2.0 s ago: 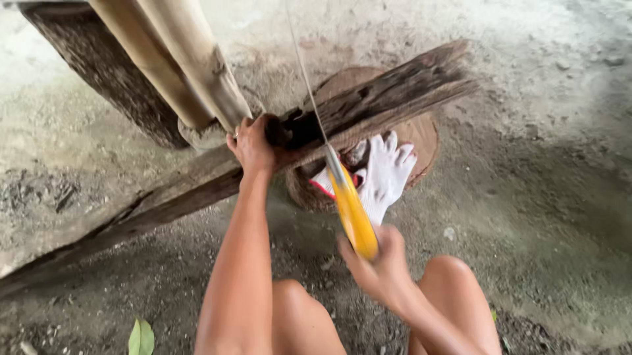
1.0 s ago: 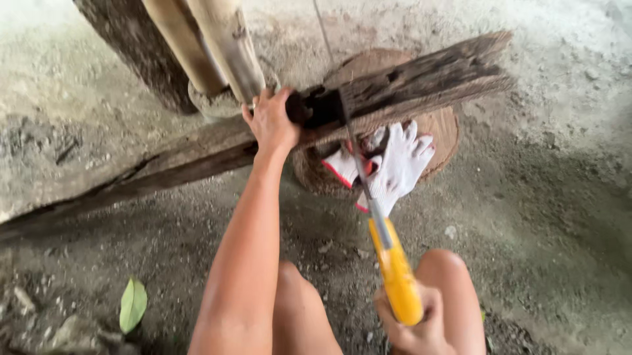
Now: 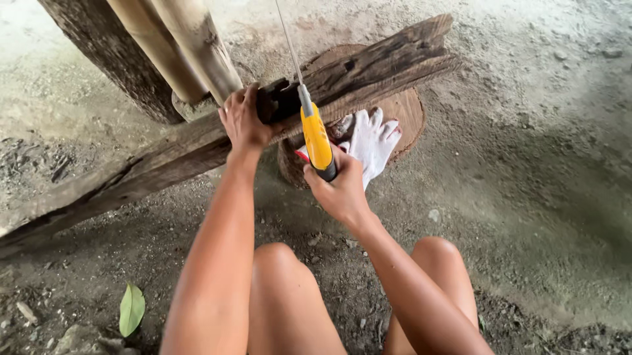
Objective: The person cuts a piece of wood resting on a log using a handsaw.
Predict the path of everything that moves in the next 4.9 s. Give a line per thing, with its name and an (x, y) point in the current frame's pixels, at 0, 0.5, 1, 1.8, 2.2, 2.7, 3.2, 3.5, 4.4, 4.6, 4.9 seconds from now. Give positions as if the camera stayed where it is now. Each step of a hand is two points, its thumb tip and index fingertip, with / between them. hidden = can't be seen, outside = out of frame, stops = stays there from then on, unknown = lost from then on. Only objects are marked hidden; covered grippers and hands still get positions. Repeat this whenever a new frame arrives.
yellow-handled handsaw: (304, 97) (314, 98) (329, 148) (303, 78) (317, 111) (325, 130) (325, 132) (317, 117) (302, 91) (332, 157) (297, 69)
left hand: (282, 122)/(255, 87) (349, 142)/(299, 120) (362, 212)/(339, 182) (333, 134)/(309, 100) (350, 176)/(323, 145) (351, 193)/(325, 160) (360, 200)/(333, 166) (356, 180)/(324, 150) (334, 146)/(308, 110) (363, 224)/(336, 190) (324, 123)/(300, 83)
right hand: (307, 164)/(309, 154) (363, 107)/(357, 60) (336, 59)/(346, 70) (340, 38)/(353, 57) (338, 38)/(352, 60) (339, 44)/(350, 59) (345, 40)/(361, 61) (352, 35)/(362, 52) (343, 30)/(354, 49) (342, 35)/(356, 59) (344, 35)/(356, 55)

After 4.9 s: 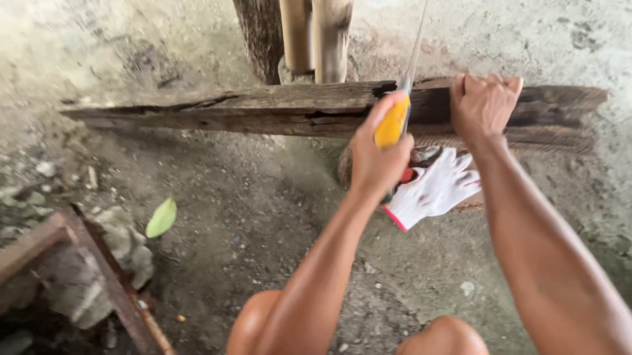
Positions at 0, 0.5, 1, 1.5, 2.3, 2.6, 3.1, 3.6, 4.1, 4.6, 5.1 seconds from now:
yellow-handled handsaw: (406, 84) (395, 202) (411, 122) (403, 141) (418, 72) (412, 163) (419, 105) (407, 174) (408, 173) (418, 103) (420, 93)
left hand: (405, 143)/(402, 97) (389, 298)/(380, 255) (410, 192)/(404, 148) (396, 209)/(392, 165) (424, 117)/(415, 77) (405, 233)/(399, 185) (418, 158)/(416, 117) (395, 240)/(392, 202) (396, 249)/(391, 206) (413, 174)/(411, 132) (415, 151)/(411, 110)

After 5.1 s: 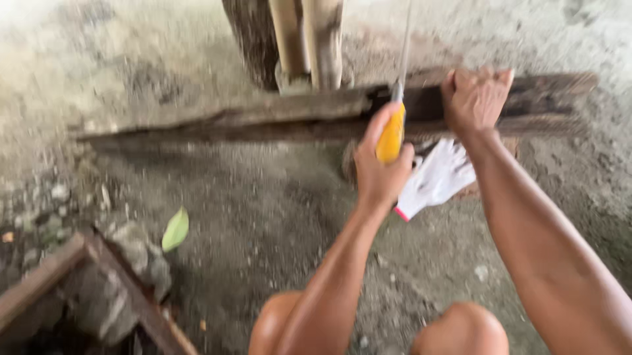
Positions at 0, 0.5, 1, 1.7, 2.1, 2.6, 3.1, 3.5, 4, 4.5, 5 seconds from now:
yellow-handled handsaw: (399, 91) (394, 161) (392, 171) (393, 187) (397, 117) (389, 191) (391, 156) (389, 171) (385, 211) (395, 114) (391, 140)
left hand: (401, 146)/(392, 107) (391, 225)/(384, 184) (392, 244)/(383, 200) (393, 259)/(382, 219) (399, 175)/(392, 135) (387, 267)/(377, 231) (392, 225)/(381, 187) (394, 246)/(382, 209) (381, 302)/(370, 267) (395, 182)/(387, 144) (398, 212)/(387, 179)

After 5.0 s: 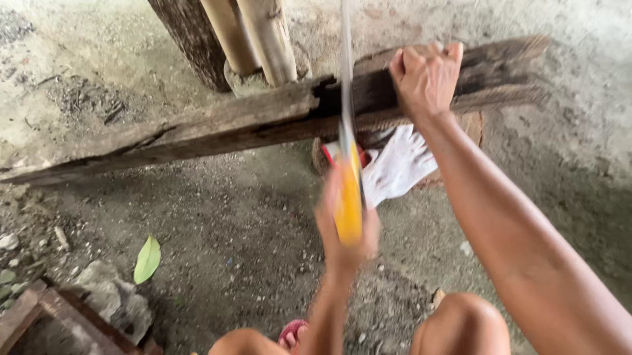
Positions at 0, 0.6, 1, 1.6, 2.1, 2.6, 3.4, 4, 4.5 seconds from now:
yellow-handled handsaw: (348, 133) (348, 200) (348, 127) (351, 72) (350, 181) (356, 79) (356, 128) (356, 100) (347, 96)
left hand: (366, 211)/(349, 177) (359, 297)/(342, 262) (360, 207)/(344, 170) (360, 112)/(347, 69) (352, 274)/(334, 233) (360, 122)/(353, 83) (358, 197)/(348, 156) (358, 165)/(350, 123) (352, 150)/(345, 111)

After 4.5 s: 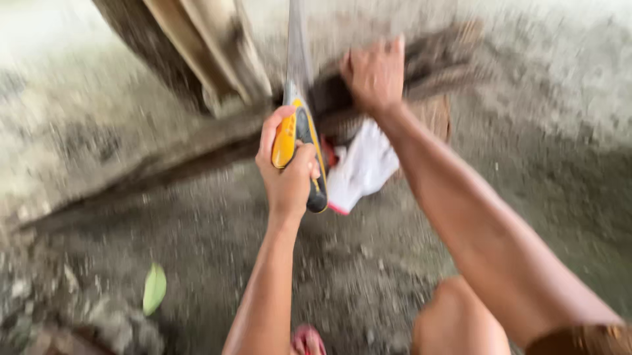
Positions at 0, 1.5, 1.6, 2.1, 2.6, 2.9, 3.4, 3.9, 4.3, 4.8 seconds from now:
yellow-handled handsaw: (295, 96) (297, 132) (303, 143) (309, 159) (308, 135) (295, 75) (335, 178) (288, 73) (305, 149) (296, 158)
left hand: (308, 146)/(296, 110) (319, 199)/(301, 164) (330, 206)/(307, 167) (329, 236)/(303, 177) (291, 97)/(279, 93) (287, 94)/(276, 91) (270, 78)/(272, 82) (284, 77)/(281, 95) (268, 76)/(272, 88) (264, 79)/(264, 85)
right hand: (349, 53)/(358, 66) (353, 51)/(362, 66) (352, 56)/(359, 63) (317, 266)/(327, 217) (317, 221)/(324, 208) (309, 141)/(309, 140) (342, 275)/(352, 249) (294, 147)/(297, 153) (305, 234)/(314, 229) (290, 246)/(296, 254)

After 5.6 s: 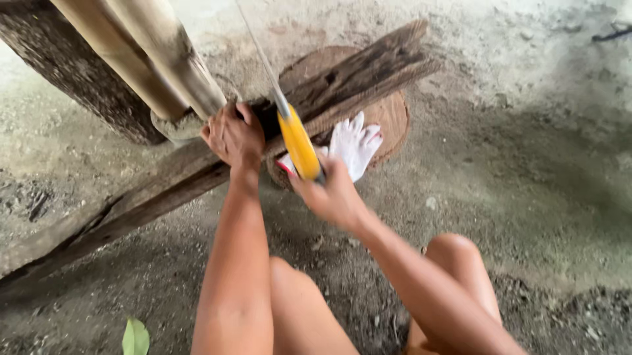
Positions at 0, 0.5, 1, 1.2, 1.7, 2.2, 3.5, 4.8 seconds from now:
yellow-handled handsaw: (282, 104) (268, 79) (332, 201) (318, 183) (313, 179) (265, 69) (325, 188) (315, 167)
right hand: (291, 176)/(298, 176) (281, 154)/(287, 151) (366, 323)/(376, 303) (343, 275)/(348, 266) (336, 282)/(344, 274) (274, 146)/(275, 137) (354, 297)/(359, 293) (334, 253)/(339, 249)

